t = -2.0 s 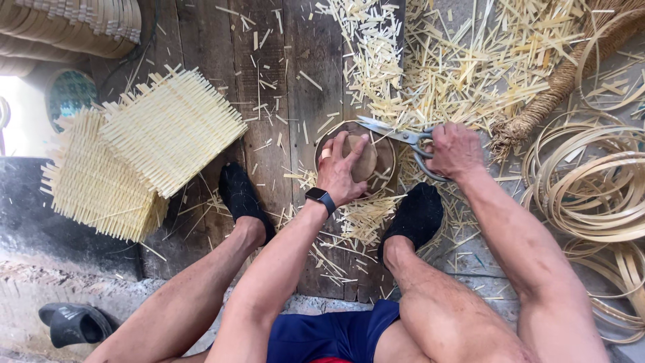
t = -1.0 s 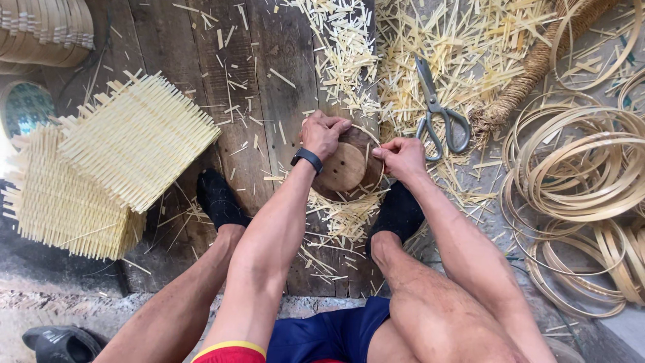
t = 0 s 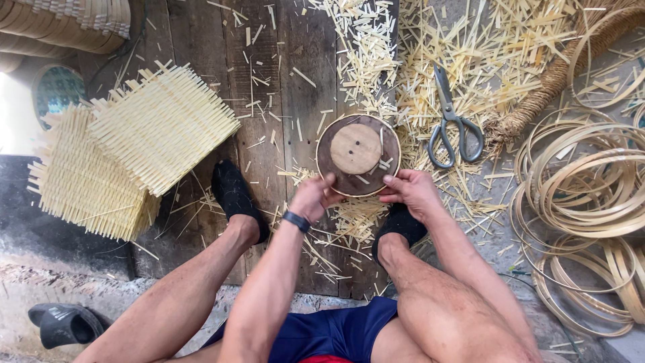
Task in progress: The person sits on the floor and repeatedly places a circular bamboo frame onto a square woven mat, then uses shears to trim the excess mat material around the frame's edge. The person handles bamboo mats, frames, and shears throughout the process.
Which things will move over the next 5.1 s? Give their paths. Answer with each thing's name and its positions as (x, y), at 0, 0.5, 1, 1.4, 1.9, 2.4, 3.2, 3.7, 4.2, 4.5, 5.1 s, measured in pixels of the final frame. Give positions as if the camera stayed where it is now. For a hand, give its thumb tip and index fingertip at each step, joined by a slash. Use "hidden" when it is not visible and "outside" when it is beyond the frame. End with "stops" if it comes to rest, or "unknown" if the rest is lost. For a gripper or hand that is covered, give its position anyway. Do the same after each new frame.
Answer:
round dark wooden disc: (358, 154) (349, 155) (367, 164) (410, 171) (375, 166) (340, 152) hidden hidden hidden hidden hidden
round woven bamboo tray: (358, 156) (348, 155) (347, 150) (320, 145) hidden hidden hidden hidden hidden hidden hidden
square woven bamboo mat: (164, 128) (164, 128) (164, 128) (164, 128) (164, 128) (161, 130) (342, 147) (342, 143) (337, 146) (353, 158) (353, 158)
circular bamboo frame: (610, 58) (610, 58) (610, 58) (610, 58) (610, 58) (610, 58) (610, 58) (610, 58) (635, 52) (644, 45) (380, 275)
left hand: (327, 172)/(333, 173) (322, 166)/(323, 160) (315, 134)/(327, 135) (295, 167)/(300, 167) (351, 153)/(351, 152) (196, 145)/(186, 122) (343, 198)/(343, 179) (306, 155)/(297, 147) (302, 154)/(273, 135) (330, 138)/(315, 118) (323, 133)/(332, 159)
right hand: (386, 177)/(384, 178) (383, 163)/(397, 153) (378, 172)/(369, 158) (427, 176)/(417, 164) (411, 165)/(381, 161) (371, 172)/(367, 169) (378, 157)/(382, 150) (386, 151)/(391, 143) (553, 97)/(551, 93) (539, 83)/(545, 73) (478, 138)/(466, 138)

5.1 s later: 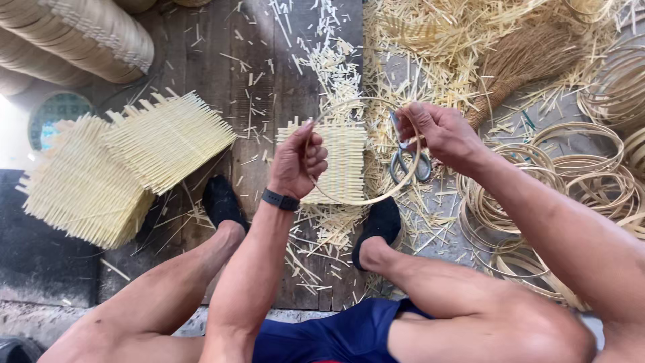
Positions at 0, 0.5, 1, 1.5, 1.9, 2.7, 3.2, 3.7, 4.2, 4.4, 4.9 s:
square woven bamboo mat: (328, 163) (328, 163) (328, 163) (328, 163) (328, 163) (323, 153) (323, 150) (323, 149) (328, 150) (323, 147) (321, 157)
circular bamboo frame: (362, 151) (329, 147) (330, 181) (328, 159) (318, 155) (321, 153) (320, 152) (321, 151) (325, 150) (319, 147) (320, 155)
left hand: (307, 124)/(314, 142) (278, 132)/(290, 146) (311, 132)/(300, 146) (281, 131)/(288, 149) (285, 150)/(283, 143) (291, 158)/(286, 149) (291, 158)/(287, 151) (290, 150)/(286, 143) (320, 116)/(320, 116) (317, 118)/(317, 118) (317, 123)/(316, 127)
right hand: (411, 107)/(405, 117) (398, 113)/(378, 137) (369, 133)/(390, 158) (384, 122)/(384, 152) (356, 153)/(359, 147) (358, 153)/(359, 147) (356, 154)/(360, 148) (350, 154)/(357, 165) (323, 187)/(331, 198) (332, 147)/(342, 141) (335, 120)/(337, 135)

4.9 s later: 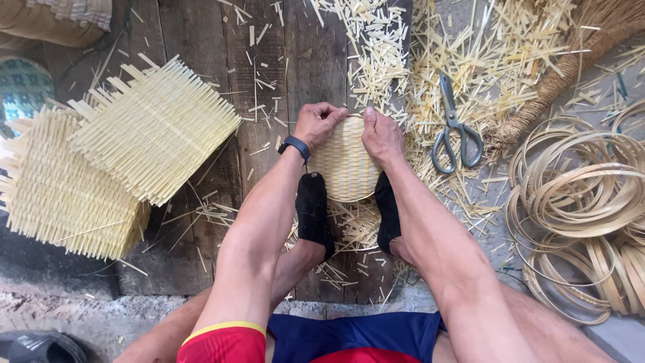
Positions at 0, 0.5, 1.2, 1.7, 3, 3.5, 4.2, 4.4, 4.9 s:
metal shears: (451, 122) (451, 122) (451, 122) (444, 134) (415, 151) (415, 147) (414, 149) (410, 149) (407, 146)
round dark wooden disc: (423, 223) (423, 223) (423, 223) (423, 223) (359, 161) (357, 165) (349, 163) stops
square woven bamboo mat: (348, 158) (342, 164) (350, 166) (339, 161) (365, 165) (365, 167) (357, 166) stops
circular bamboo frame: (348, 158) (342, 162) (349, 164) (339, 163) (365, 163) (365, 167) (357, 165) stops
left hand: (345, 113)/(343, 116) (304, 138)/(301, 145) (346, 146)/(339, 123) (314, 193)/(319, 183) (376, 186)/(371, 140) (369, 195)/(387, 153) (377, 187)/(376, 146) (369, 191)/(381, 156) (376, 190)/(364, 142)
right hand: (370, 112)/(370, 129) (311, 126)/(338, 115) (515, 170)/(531, 159) (436, 167)/(454, 152) (426, 163)/(449, 156) (432, 161)/(443, 154) (424, 163)/(441, 152) (424, 163)/(438, 152) (428, 155)/(438, 151)

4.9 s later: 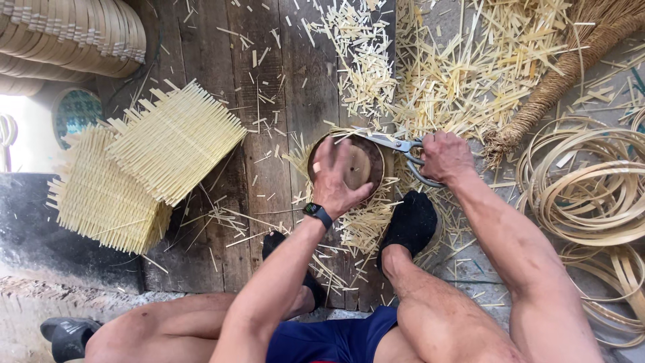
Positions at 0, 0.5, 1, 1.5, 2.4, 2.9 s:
metal shears: (402, 145) (401, 143) (404, 140) (407, 145) (432, 125) (448, 122)
round dark wooden disc: (347, 166) (344, 165) (341, 163) (343, 164) (350, 166) (361, 175)
square woven bamboo mat: (346, 167) (344, 164) (341, 161) (343, 163) (350, 166) (360, 175)
circular bamboo frame: (346, 166) (344, 165) (340, 163) (343, 164) (350, 166) (360, 174)
left hand: (366, 188)/(348, 142) (361, 190)/(351, 140) (358, 188)/(339, 139) (362, 190)/(350, 141) (356, 170)/(346, 133) (366, 136)/(362, 133)
right hand: (427, 154)/(436, 150) (426, 149)/(432, 148) (421, 151)/(432, 146) (421, 152)/(432, 148) (433, 148)/(453, 140) (389, 162)/(392, 161)

